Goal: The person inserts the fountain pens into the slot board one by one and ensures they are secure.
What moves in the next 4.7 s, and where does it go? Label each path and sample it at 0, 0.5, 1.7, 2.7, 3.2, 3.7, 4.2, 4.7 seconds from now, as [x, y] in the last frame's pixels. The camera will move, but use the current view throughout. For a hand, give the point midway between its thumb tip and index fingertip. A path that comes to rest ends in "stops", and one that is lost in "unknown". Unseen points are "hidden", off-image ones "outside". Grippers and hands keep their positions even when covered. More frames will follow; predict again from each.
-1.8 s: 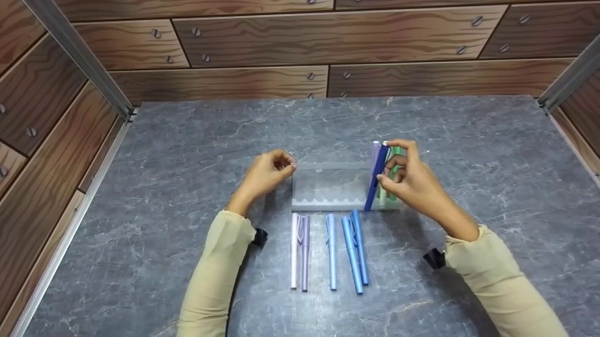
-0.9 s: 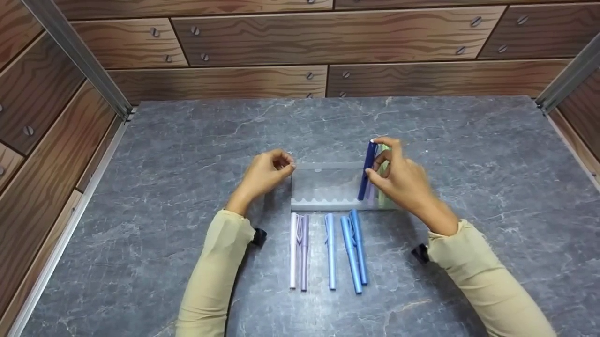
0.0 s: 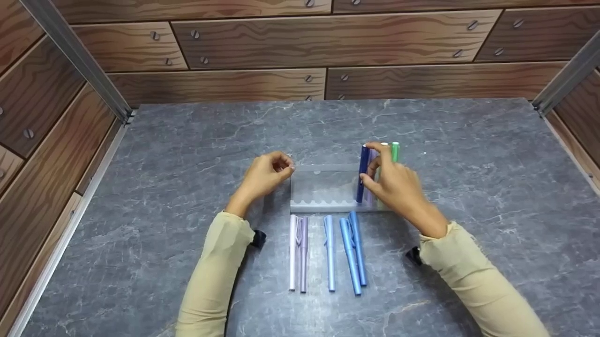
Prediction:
medium blue fountain pen: [358, 249] [358, 249] [358, 249] [358, 249] [359, 250] [366, 252] [369, 254] [371, 252]
right hand: [372, 165] [371, 166] [363, 202] [360, 226] [359, 228] [363, 232] stops

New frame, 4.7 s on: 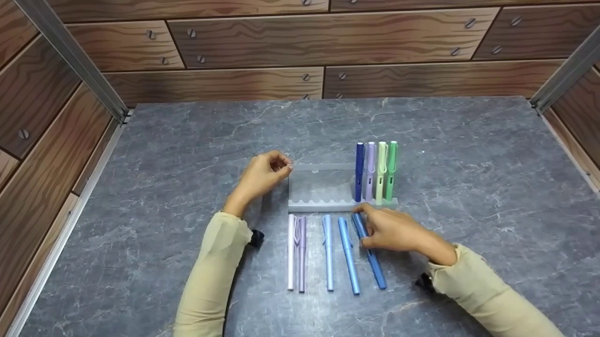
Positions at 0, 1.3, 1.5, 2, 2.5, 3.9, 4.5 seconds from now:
medium blue fountain pen: [369, 251] [361, 221] [361, 209] [358, 185] [356, 174] [348, 174] [347, 170]
right hand: [365, 230] [364, 199] [365, 190] [368, 170] [367, 162] [357, 168] [359, 169]

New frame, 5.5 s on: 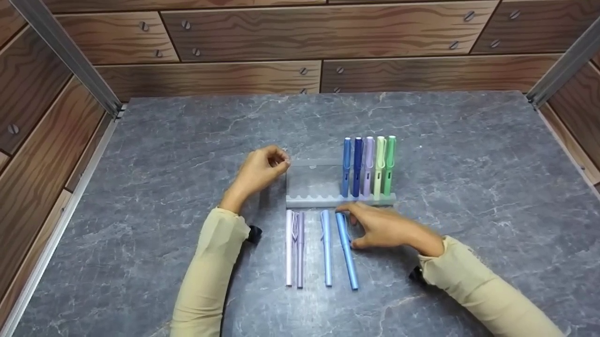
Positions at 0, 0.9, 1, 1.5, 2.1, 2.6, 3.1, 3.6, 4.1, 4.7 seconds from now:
sky blue fountain pen: [347, 250] [353, 243] [354, 240] [354, 223] [350, 201] [347, 182] [343, 170] [339, 167] stops
right hand: [352, 231] [354, 223] [355, 220] [359, 203] [360, 183] [357, 167] [353, 159] [349, 157] [344, 161] [345, 161]

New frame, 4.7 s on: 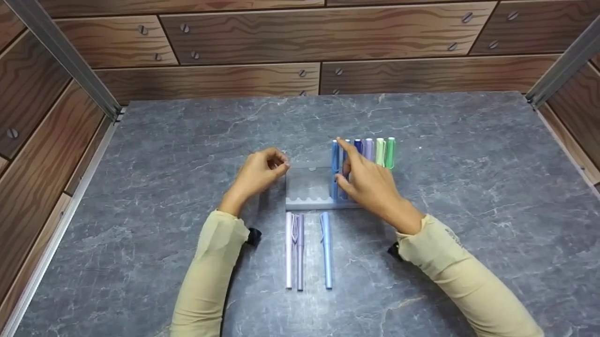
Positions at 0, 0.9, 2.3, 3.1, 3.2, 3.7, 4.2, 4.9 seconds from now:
pale periwinkle fountain pen: [327, 250] [327, 250] [332, 251] [331, 208] [330, 200] [328, 177] stops
right hand: [344, 163] [329, 216] [330, 230] [335, 190] [337, 182] [337, 164] [337, 161] [336, 167]

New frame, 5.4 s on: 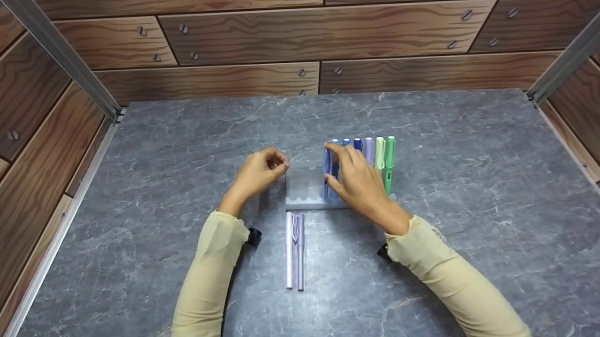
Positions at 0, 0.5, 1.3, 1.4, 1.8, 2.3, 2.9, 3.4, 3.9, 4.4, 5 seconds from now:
dusky purple fountain pen: [301, 252] [301, 252] [301, 252] [301, 252] [301, 252] [300, 252] [302, 252] [306, 251] [311, 253] [316, 228] [317, 192]
right hand: [334, 166] [335, 169] [319, 213] [317, 218] [310, 229] [307, 229] [307, 232] [306, 232] [309, 234] [319, 210] [328, 178]

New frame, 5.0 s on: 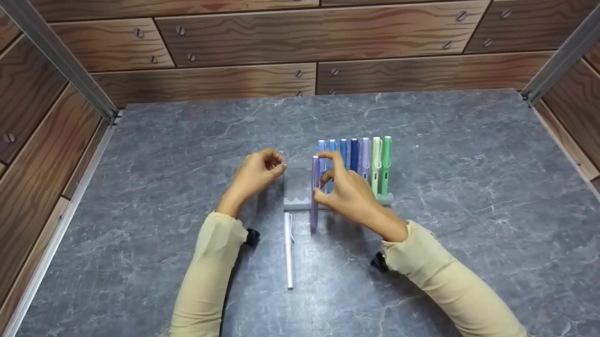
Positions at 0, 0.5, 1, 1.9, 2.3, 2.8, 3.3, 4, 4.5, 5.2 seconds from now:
dusky purple fountain pen: [315, 192] [317, 173] [315, 169] stops
pale pink fountain pen: [288, 250] [288, 250] [288, 250] [288, 250] [288, 250] [288, 250] [288, 250] [288, 250] [289, 250] [298, 242]
right hand: [325, 178] [329, 163] [327, 161] [321, 166] [321, 167] [306, 210] [301, 227] [299, 230] [299, 230] [304, 222]

